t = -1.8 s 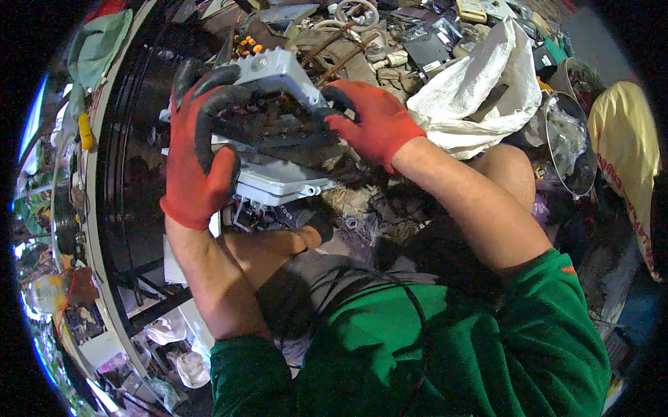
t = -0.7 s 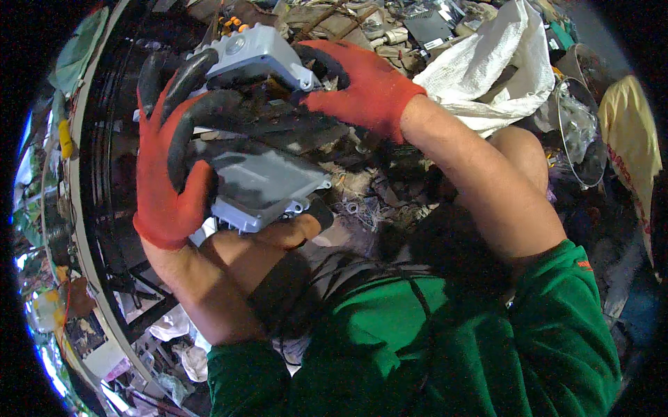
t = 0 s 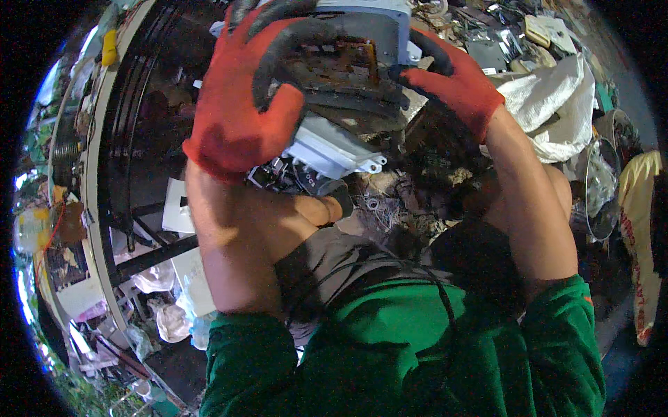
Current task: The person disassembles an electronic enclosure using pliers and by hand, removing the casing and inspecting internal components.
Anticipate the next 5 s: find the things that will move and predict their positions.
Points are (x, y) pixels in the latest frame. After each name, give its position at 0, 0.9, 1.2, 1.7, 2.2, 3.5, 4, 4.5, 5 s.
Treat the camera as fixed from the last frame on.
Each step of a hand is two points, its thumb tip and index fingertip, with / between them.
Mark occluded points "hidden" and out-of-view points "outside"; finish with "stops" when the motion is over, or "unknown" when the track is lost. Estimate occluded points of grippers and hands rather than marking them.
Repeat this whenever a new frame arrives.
gray enclosure with orange circuit board: (329, 63) (320, 48) (308, 51) (312, 42) hidden (319, 41) (353, 56) stops
gray ribbed enclosure lid: (326, 148) (294, 157) (167, 167) hidden (565, 97) (537, 136) (537, 136) (520, 147) (549, 135)
left hand: (293, 88)/(303, 23) (271, 208)/(243, 151) unknown
right hand: (404, 75)/(400, 31) (368, 82)/(380, 31) (358, 87)/(369, 35) (353, 76)/(366, 35) (335, 79)/(345, 38) (357, 75)/(365, 31) (404, 89)/(399, 39) (548, 150)/(543, 132) (579, 138)/(567, 112)

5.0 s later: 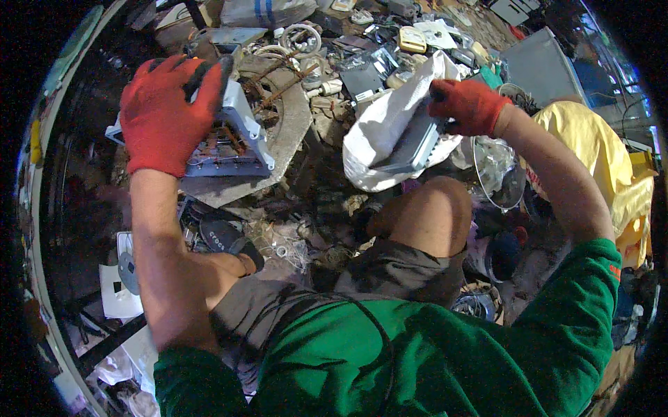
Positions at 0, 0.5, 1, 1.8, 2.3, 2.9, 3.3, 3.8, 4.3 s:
gray enclosure with orange circuit board: (214, 136) (166, 145) (195, 147) (195, 147) (205, 144) (196, 133) (201, 125) (212, 130) (209, 134)
gray ribbed enclosure lid: (417, 141) (397, 115) (394, 124) (379, 124) stops
left hand: (211, 73)/(194, 62) (239, 75)/(223, 76) (237, 75)/(227, 60) (140, 94)/(142, 71) (188, 130)/(178, 92) (167, 109)/(165, 69) (148, 76)/(154, 44) (120, 100)/(117, 84) (120, 103)/(122, 88)
right hand: (451, 131)/(433, 112) (425, 101)/(419, 87) (416, 105)/(419, 106) (262, 160)/(269, 103) (262, 157)/(269, 107) (235, 130)/(246, 93) (240, 67)/(245, 49) (329, 65)/(290, 66) (326, 71)/(290, 63)

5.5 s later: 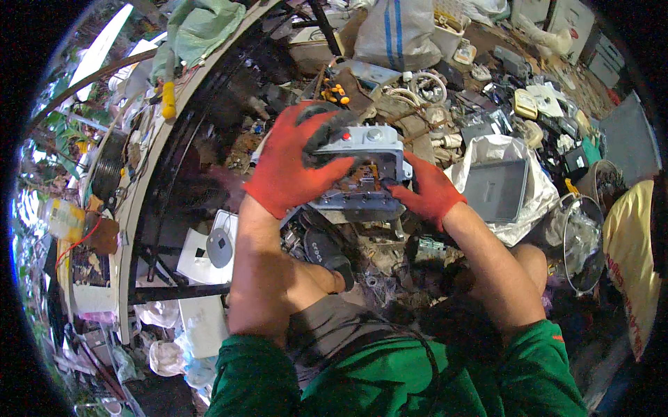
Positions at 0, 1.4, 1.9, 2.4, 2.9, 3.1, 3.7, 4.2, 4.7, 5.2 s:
gray enclosure with orange circuit board: (350, 172) (346, 181) (344, 176) (344, 178) (340, 178) (341, 180) (337, 175) (332, 179) (337, 188) (337, 198)
left hand: (345, 162)/(337, 112) (298, 149)/(293, 113) (301, 148)/(301, 119) (302, 163)/(308, 125) (314, 144)/(315, 125) (316, 140)/(309, 127) (306, 139)/(317, 107) (309, 123)/(284, 132) (321, 163)/(315, 143) (316, 157)/(290, 163)
right hand: (393, 193)/(399, 153) (393, 197)/(404, 157) (391, 196)/(400, 156) (386, 193)/(392, 158) (381, 192)/(387, 163) (380, 192)/(387, 160) (374, 190)/(383, 162) (372, 194)/(382, 163) (376, 200)/(384, 167) (376, 203)/(381, 171)

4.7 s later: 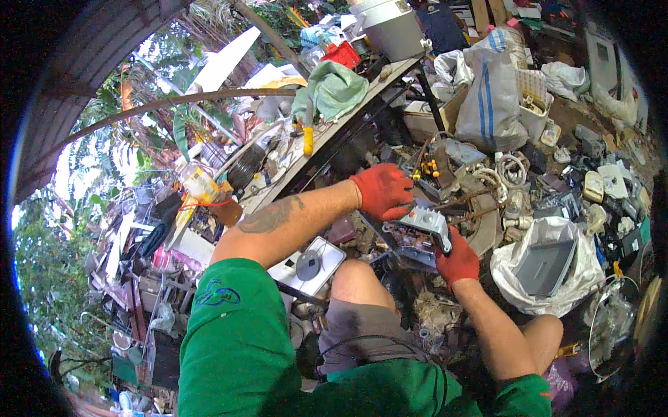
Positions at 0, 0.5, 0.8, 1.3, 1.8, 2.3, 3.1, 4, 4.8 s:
gray enclosure with orange circuit board: (412, 235) (410, 241) (411, 235) (405, 227) (406, 220) (410, 228) (415, 222) (403, 221) (388, 311)
left hand: (404, 213)/(403, 198) (401, 208)/(385, 208) (399, 193)/(381, 196) (376, 185)/(369, 187) (395, 184)/(383, 180) (405, 188)/(382, 186) (410, 172)/(390, 171) (399, 150)/(381, 146) (309, 267)/(315, 254)
right hand: (439, 252)/(451, 228) (439, 254)/(448, 231) (435, 253)/(447, 228) (434, 243)/(446, 226) (433, 241)/(442, 225) (433, 247)/(442, 231) (438, 233)/(448, 212) (446, 224)/(449, 201) (391, 281)/(400, 251)

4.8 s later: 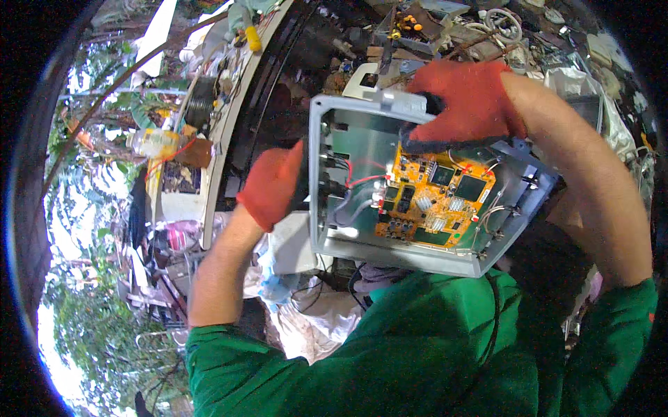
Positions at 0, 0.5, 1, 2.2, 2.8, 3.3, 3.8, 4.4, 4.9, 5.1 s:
gray enclosure with orange circuit board: (423, 190) (418, 203) (406, 199) (429, 188) (427, 183) (431, 187) (430, 186) (435, 187) (431, 191) (429, 193)
left hand: (300, 165)/(303, 147) (329, 182)/(339, 185) (346, 189)/(348, 182) (360, 189)/(357, 179) (361, 187)/(357, 173) (363, 173)/(364, 181) (365, 185)/(361, 172) (369, 185)/(362, 179) (368, 186)/(354, 183) (368, 183)/(357, 184)
right hand: (416, 143)/(412, 104) (396, 159)/(410, 137) (394, 149)/(400, 106) (386, 215)/(384, 180) (387, 202)/(389, 177) (389, 212)/(385, 179) (389, 209)/(385, 175) (386, 203)/(392, 178) (388, 217)/(385, 181) (392, 214)/(386, 173)

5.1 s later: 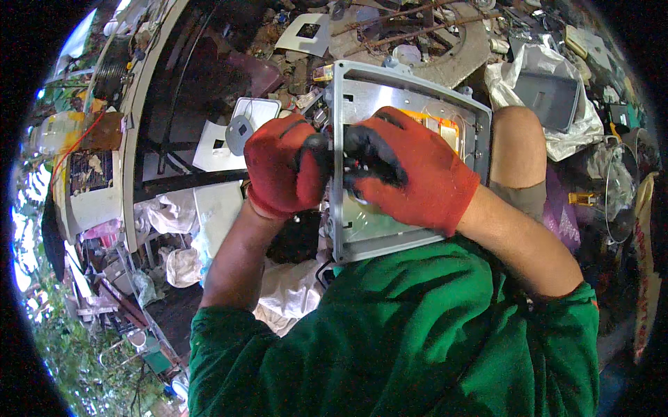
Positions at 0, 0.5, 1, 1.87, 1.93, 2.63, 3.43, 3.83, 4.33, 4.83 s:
gray enclosure with orange circuit board: (409, 162) (410, 163) (413, 162) (404, 184) (409, 179) (409, 177) (406, 175) (401, 174) (400, 180) (420, 178)
left hand: (327, 150)/(309, 151) (307, 146)/(301, 141) (306, 176)/(298, 131) (305, 171)/(307, 168) (308, 154)/(311, 155) (310, 155)/(309, 147) (304, 171)/(313, 144) (305, 180)/(305, 156) (308, 194)/(326, 178) (315, 175)/(322, 149)
right hand: (361, 189)/(351, 135) (365, 183)/(363, 141) (382, 163)/(374, 106) (316, 112)/(350, 90) (322, 102)/(355, 84) (324, 91)/(361, 80) (320, 84)/(357, 78) (317, 85)/(348, 80) (308, 105)/(328, 93) (328, 92)/(359, 84)

